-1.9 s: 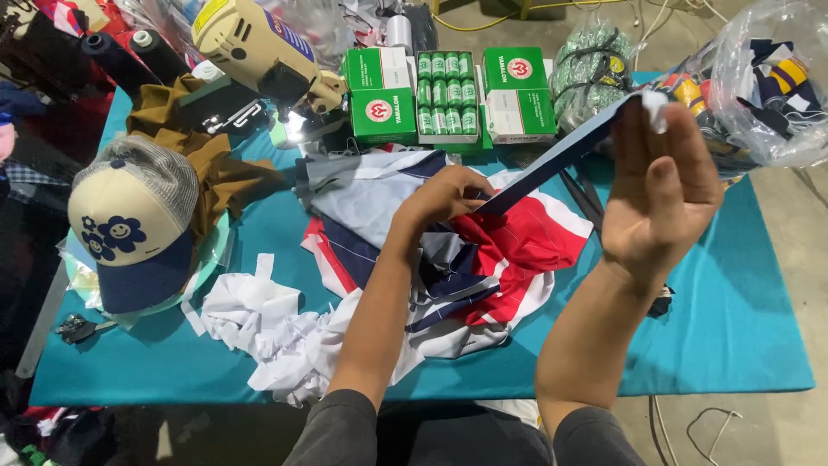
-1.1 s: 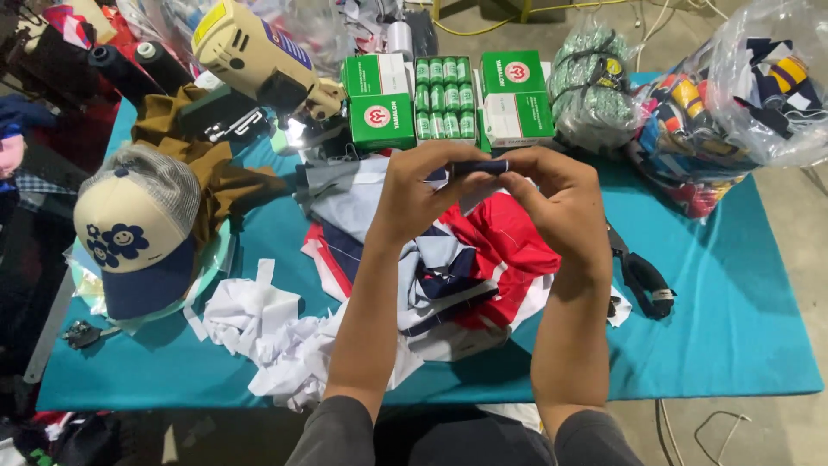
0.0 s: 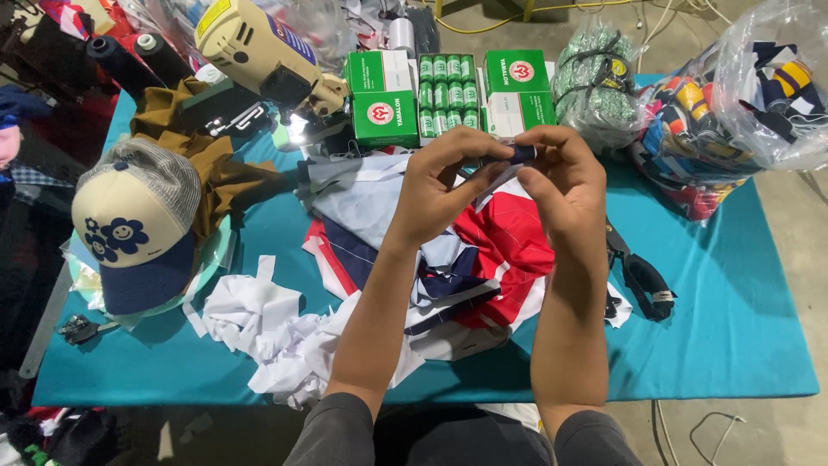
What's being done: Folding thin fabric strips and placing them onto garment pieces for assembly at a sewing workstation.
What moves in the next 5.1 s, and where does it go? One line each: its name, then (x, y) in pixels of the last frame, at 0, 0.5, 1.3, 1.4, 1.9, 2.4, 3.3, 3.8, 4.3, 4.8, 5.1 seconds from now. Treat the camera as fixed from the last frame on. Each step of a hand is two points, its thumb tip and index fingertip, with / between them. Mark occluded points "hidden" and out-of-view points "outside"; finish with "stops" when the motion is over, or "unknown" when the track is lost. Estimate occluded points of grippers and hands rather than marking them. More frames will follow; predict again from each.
navy and pale blue fabric strip: (514, 155) (514, 145) (506, 158) (508, 159) (504, 160) (499, 167) (508, 161) (506, 171) (562, 144) (636, 139) (496, 177)
left hand: (499, 172)/(508, 148) (499, 157)/(503, 131) (501, 174)/(509, 139) (499, 169)/(506, 139) (498, 164)/(505, 138) (490, 164)/(506, 145) (504, 166)/(510, 143) (507, 178)/(515, 155) (534, 194)/(534, 191) (463, 168)/(466, 168) (504, 171)/(507, 153)
right hand: (525, 169)/(522, 140) (538, 158)/(562, 90) (520, 162)/(526, 144) (516, 165)/(524, 142) (534, 172)/(560, 105) (512, 165)/(514, 141) (554, 170)/(580, 92) (545, 180)/(531, 95) (622, 130)/(619, 120) (678, 127)/(680, 122) (516, 166)/(511, 152)

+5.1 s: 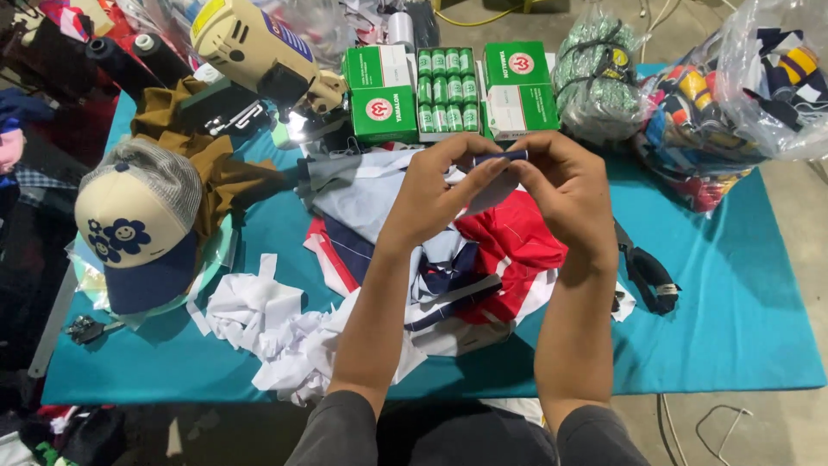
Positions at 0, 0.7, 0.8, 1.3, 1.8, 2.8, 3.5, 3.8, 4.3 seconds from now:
navy and pale blue fabric strip: (494, 172) (463, 143) (463, 142) (499, 162) (514, 153) (506, 163) (510, 165) (504, 163) (500, 146)
left hand: (502, 166)/(505, 148) (411, 112)/(403, 97) (401, 109)/(390, 94) (506, 173)/(511, 149) (500, 166)/(506, 134) (503, 175)/(511, 137) (496, 175)/(505, 141) (483, 163)/(494, 139) (487, 162)/(489, 133)
right hand: (515, 160)/(509, 147) (511, 176)/(517, 165) (530, 180)/(541, 161) (508, 163)/(501, 142) (513, 162)/(524, 133) (522, 159)/(517, 142) (522, 158)/(509, 139) (518, 157)/(505, 138) (516, 155)/(520, 117)

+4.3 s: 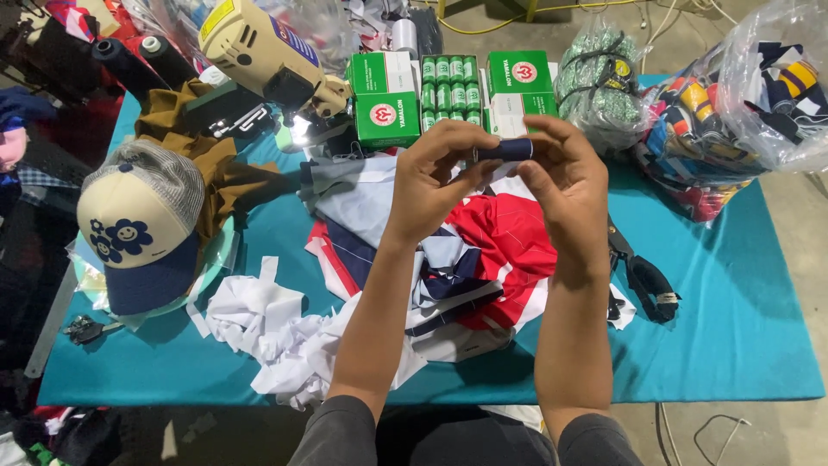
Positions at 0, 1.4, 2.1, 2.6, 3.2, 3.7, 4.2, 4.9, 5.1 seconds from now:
navy and pale blue fabric strip: (505, 151) (505, 154) (512, 155) (623, 116) hidden hidden hidden hidden hidden
red fabric panel with white stripes: (515, 249) (515, 249) (515, 249) (515, 249) (515, 249) (515, 249) (515, 249) (515, 249) (532, 243)
left hand: (492, 167)/(494, 139) (492, 163)/(498, 135) (523, 176)/(529, 126) (527, 182)/(523, 151) (515, 201)/(511, 201) (516, 201)/(512, 199) (517, 202)/(513, 200) (522, 212)/(516, 204) (521, 249)/(518, 217)
right hand: (521, 161)/(525, 124) (512, 166)/(515, 138) (513, 166)/(510, 142) (619, 131)/(633, 116) (772, 86)/(772, 87) (765, 84)/(775, 76) (780, 77)/(788, 76) (787, 78)/(786, 67) unknown

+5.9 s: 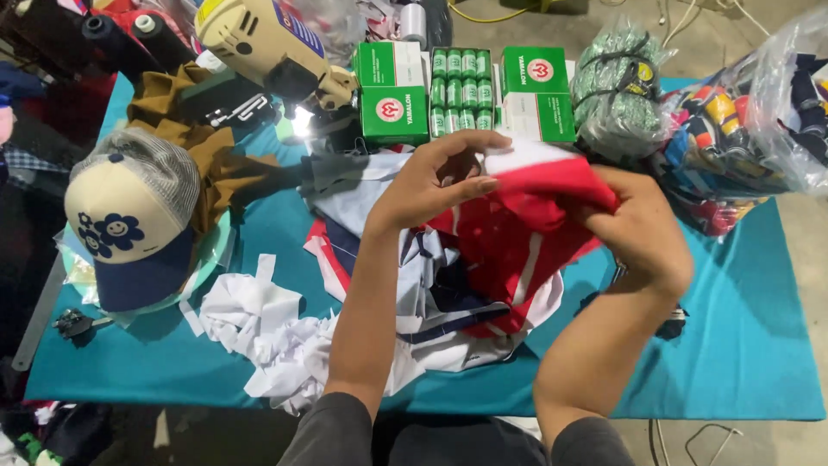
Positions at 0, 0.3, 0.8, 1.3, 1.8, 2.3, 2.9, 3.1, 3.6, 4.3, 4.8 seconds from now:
red fabric panel with white stripes: (530, 214) (600, 310) stops
navy pinstriped panel with pale blue back: (356, 207) (359, 211) (454, 229) (459, 226) (478, 220) (482, 272) (479, 309) stops
red fabric strip with white ends: hidden hidden hidden hidden hidden hidden (461, 190) (479, 193) (591, 179) (505, 262) (509, 285)
black fabric strip with white ends: hidden hidden hidden hidden hidden hidden hidden hidden hidden (445, 192) (547, 182)
left hand: (498, 186)/(504, 142) (432, 199)/(424, 155) (467, 203)/(475, 190) (477, 173)/(469, 163) (465, 149)/(481, 137) (460, 205)/(485, 175) (435, 174)/(448, 162) (473, 166)/(481, 153) (484, 199)/(502, 191) (461, 152)/(468, 130) (513, 215)/(521, 154)
right hand: (580, 217)/(556, 192) (577, 201)/(593, 157) (475, 211)/(476, 179) (490, 246)/(490, 171) (512, 203)/(514, 203) (530, 263)/(524, 237) (516, 212)/(516, 177) (491, 203)/(506, 150) (610, 164)/(626, 139) (510, 240)/(520, 165) (593, 184)/(577, 156)

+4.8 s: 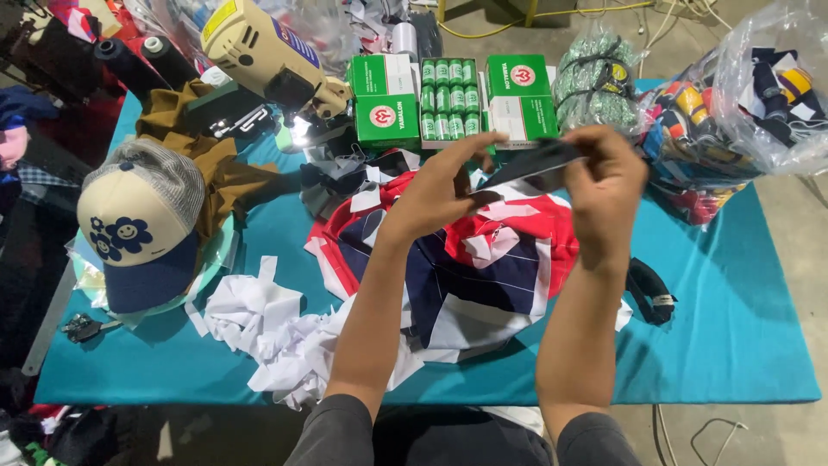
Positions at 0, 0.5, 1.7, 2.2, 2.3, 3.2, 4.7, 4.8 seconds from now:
black fabric strip with white ends: (528, 166) (573, 182) (516, 166) (502, 164) (501, 159) (509, 145) (500, 191) (500, 191)
left hand: (498, 198)/(502, 141) (509, 195)/(512, 138) (393, 151)/(369, 93) (480, 177)/(495, 114) (483, 178)/(495, 108) (502, 178)/(495, 101) (493, 175)/(501, 161) (493, 178)/(498, 158)
right hand: (570, 166)/(553, 140) (613, 145)/(617, 142) (634, 148)/(626, 133) (524, 204)/(513, 154) (516, 213)/(514, 164) (520, 174)/(546, 132) (515, 169)/(512, 166) (518, 170)/(515, 164)

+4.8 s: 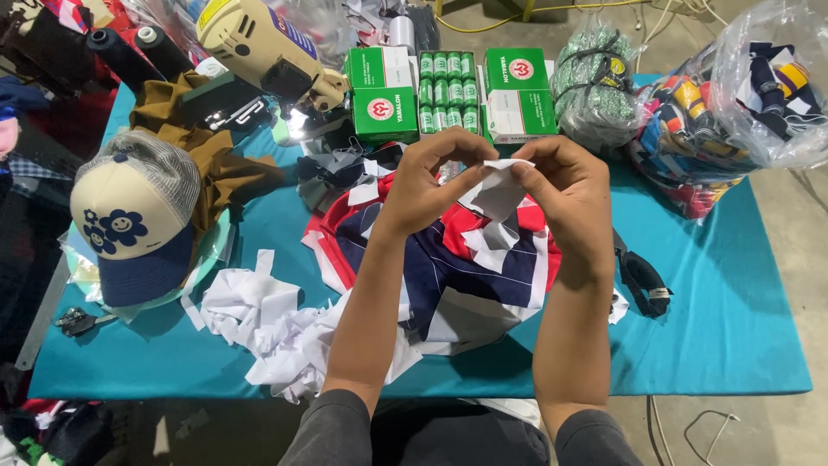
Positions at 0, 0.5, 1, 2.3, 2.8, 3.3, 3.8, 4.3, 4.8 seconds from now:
black fabric strip with white ends: (499, 185) (495, 182) (492, 186) (495, 182) (491, 182) (494, 182) (500, 177) (490, 191) (487, 198)
left hand: (492, 172)/(498, 151) (502, 169)/(505, 156) (496, 165)/(503, 153) (501, 165)/(508, 141) (492, 153)/(496, 140) (492, 159)/(499, 143) (490, 155)/(501, 137) (473, 162)/(485, 156) (486, 172)/(492, 165)
right hand: (517, 164)/(515, 159) (515, 163)/(512, 156) (509, 164)/(508, 157) (511, 160)/(511, 153) (508, 159)/(508, 155) (514, 156)/(514, 149) (525, 152)/(522, 141) (517, 164)/(508, 153) (517, 168)/(508, 162)

